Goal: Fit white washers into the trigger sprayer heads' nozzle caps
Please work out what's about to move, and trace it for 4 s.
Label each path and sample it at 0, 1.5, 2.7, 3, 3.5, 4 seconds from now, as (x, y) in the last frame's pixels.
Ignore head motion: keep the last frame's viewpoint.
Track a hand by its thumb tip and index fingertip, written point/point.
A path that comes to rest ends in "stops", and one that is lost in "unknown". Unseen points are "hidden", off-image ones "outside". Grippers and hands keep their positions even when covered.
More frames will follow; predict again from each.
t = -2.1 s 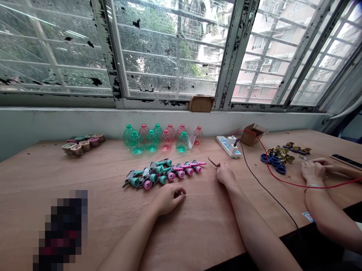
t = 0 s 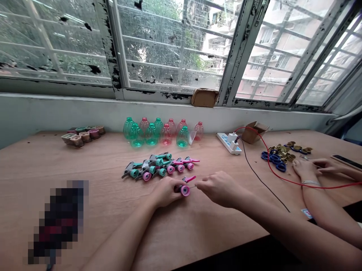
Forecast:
metal tweezers: (193, 186) (192, 190) (192, 190) (192, 192) (193, 190) (226, 168)
white washer: (185, 190) (186, 189) (185, 191) (186, 192) (187, 189) (222, 170)
left hand: (183, 194)/(187, 191) (182, 195)/(179, 197) (186, 196)/(186, 197) (188, 196)/(187, 198) (188, 195)/(189, 194) (186, 192)/(186, 192)
right hand: (203, 186)/(200, 188) (202, 194)/(201, 197) (196, 192)/(203, 201) (195, 194)/(203, 203) (194, 191)/(193, 199) (226, 169)/(231, 174)

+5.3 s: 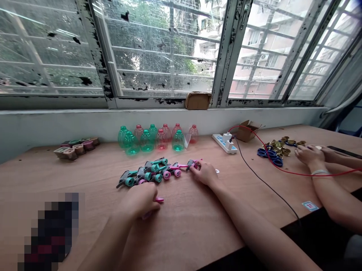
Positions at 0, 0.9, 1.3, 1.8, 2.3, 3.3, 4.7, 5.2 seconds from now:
metal tweezers: (186, 166) (186, 183) (196, 194) (195, 197) (194, 200) (194, 193) (221, 169) (207, 167)
pink and grey sprayer head: (155, 203) (132, 204) stops
pink and grey sprayer head: (193, 165) (181, 193) (185, 196) (186, 197) (184, 196) (183, 190) (185, 194) (180, 195)
white washer: hidden (181, 195) (186, 199) (189, 199) (185, 199) (184, 191) (216, 169) (215, 169)
left hand: (156, 204)/(150, 206) (185, 202)/(190, 184) (185, 203)/(191, 195) (187, 203)/(194, 198) (186, 203)/(192, 198) (190, 197)/(190, 191) (186, 200)/(191, 195) (178, 204)/(183, 202)
right hand: (191, 167)/(194, 166) (188, 188)/(187, 188) (200, 195)/(205, 200) unknown

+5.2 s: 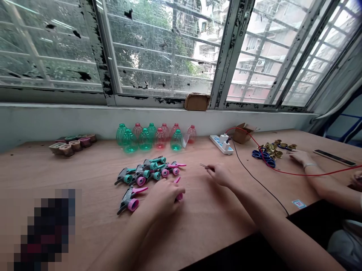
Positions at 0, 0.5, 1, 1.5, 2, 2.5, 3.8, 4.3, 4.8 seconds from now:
metal tweezers: (204, 166) (198, 163) (192, 160) (185, 185) (189, 187) (193, 200) (191, 197) (191, 194) (191, 192)
pink and grey sprayer head: (179, 193) (153, 192) (142, 195) (131, 199) stops
pink and grey sprayer head: (174, 169) (175, 169) (195, 166) (185, 191) (183, 194) (184, 197) (181, 190) stops
white washer: hidden hidden hidden (188, 193) (186, 197) (188, 200) (185, 192) (185, 190) (184, 188)
left hand: (176, 201)/(181, 200) (152, 204)/(154, 203) (158, 192)/(159, 189) (184, 199)/(186, 183) (185, 202)/(185, 200) (185, 205)/(184, 207) (184, 199)/(181, 202) (187, 196)/(181, 199) (188, 194)/(183, 197)
right hand: (207, 169)/(205, 171) (170, 176)/(177, 170) (191, 168)/(193, 170) (188, 199)/(184, 195) (193, 192)/(188, 191) (202, 200)/(204, 205) (198, 199)/(201, 207) (196, 197)/(197, 205) (195, 194)/(196, 206)

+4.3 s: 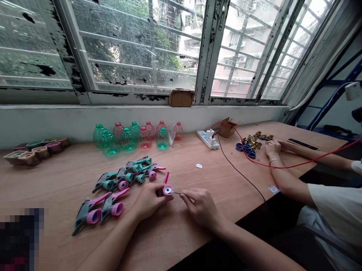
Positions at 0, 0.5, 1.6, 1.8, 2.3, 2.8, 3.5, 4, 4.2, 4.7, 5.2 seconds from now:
metal tweezers: (177, 193) (177, 191) (203, 165) (204, 164) (173, 169) hidden hidden (185, 191) (184, 195) stops
pink and grey sprayer head: (166, 190) (165, 189) (167, 192) (167, 192) (170, 206) (134, 197) (126, 208) stops
pink and grey sprayer head: (153, 172) (153, 172) (153, 172) (153, 172) (153, 172) (155, 174) (174, 190) (174, 194) (175, 195) (177, 197) (175, 194)
white washer: (168, 191) (167, 189) (197, 166) stops
white washer: hidden hidden hidden hidden hidden hidden (176, 191) (176, 196) (178, 198) (179, 200) (177, 196)
left hand: (173, 197)/(167, 200) (173, 194)/(169, 198) (174, 199)/(172, 201) (174, 199)/(172, 201) (177, 218)/(174, 212) (142, 209)/(134, 208) (175, 200)/(178, 180) (174, 201)/(182, 193) (174, 203)/(182, 198) (176, 204)/(181, 204) (176, 203)/(182, 196)
right hand: (182, 196)/(184, 204) (180, 193)/(183, 205) (205, 166)/(208, 169) (207, 164)/(210, 167) (177, 174)/(178, 174) (152, 178)/(158, 176) (175, 198)/(174, 190) (189, 191)/(195, 197) (189, 194)/(196, 199) (191, 197)/(199, 204) (190, 196)/(196, 205)

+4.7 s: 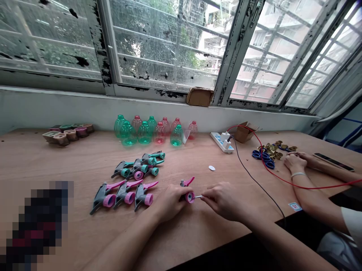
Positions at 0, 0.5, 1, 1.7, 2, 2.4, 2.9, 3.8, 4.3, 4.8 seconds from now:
metal tweezers: (199, 196) (197, 194) (196, 193) (208, 182) (220, 167) (212, 160) (181, 166) (185, 167) stops
pink and grey sprayer head: (188, 193) (186, 190) (186, 190) (187, 193) (190, 198) (189, 198) (171, 185) (139, 193) stops
green and grey sprayer head: (122, 170) (122, 170) (122, 170) (122, 170) (122, 170) (122, 170) (122, 170) (122, 165) (121, 167) (171, 168)
white washer: (190, 196) (188, 193) (188, 191) (204, 179) (211, 167) stops
left hand: (187, 200)/(192, 201) (187, 199)/(193, 193) (190, 197)/(193, 192) (189, 201)/(194, 194) (187, 206)/(197, 199) (187, 208)/(195, 200) (175, 189)/(171, 196) (145, 169)/(149, 167) (119, 173)/(124, 168) (174, 172)/(173, 168)
right hand: (202, 196)/(210, 204) (202, 195)/(206, 205) (200, 195)/(200, 206) (209, 185)/(206, 188) (222, 168)/(224, 171) (215, 163)/(216, 167) (185, 170)/(183, 169) stops

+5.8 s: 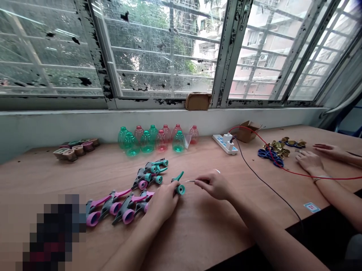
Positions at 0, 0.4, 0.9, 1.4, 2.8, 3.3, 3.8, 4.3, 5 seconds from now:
metal tweezers: (191, 181) (194, 189) (195, 188) (194, 189) (196, 195) (189, 194) (185, 190) (184, 191) (218, 169)
green and grey sprayer head: (179, 187) (185, 189) (185, 190) (185, 189) (187, 194) (177, 193) (174, 191) (176, 191) (178, 193)
white washer: (182, 189) (187, 191) (188, 193) (187, 192) (189, 198) (180, 196) (177, 193) (179, 193) (215, 171)
left hand: (176, 194)/(181, 189) (185, 196)/(190, 190) (185, 197)/(189, 194) (185, 196)/(190, 193) (188, 201)/(193, 197) (177, 202)/(182, 201) (177, 196)/(179, 197) (180, 198)/(182, 198) (179, 200)/(180, 201)
right hand: (195, 181)/(195, 188) (198, 190)/(203, 196) (200, 187)/(206, 193) (204, 190)/(203, 194) (201, 192)/(204, 196) (191, 195)/(192, 199) (187, 190)/(191, 197) (185, 192)/(184, 196) (219, 171)/(220, 174)

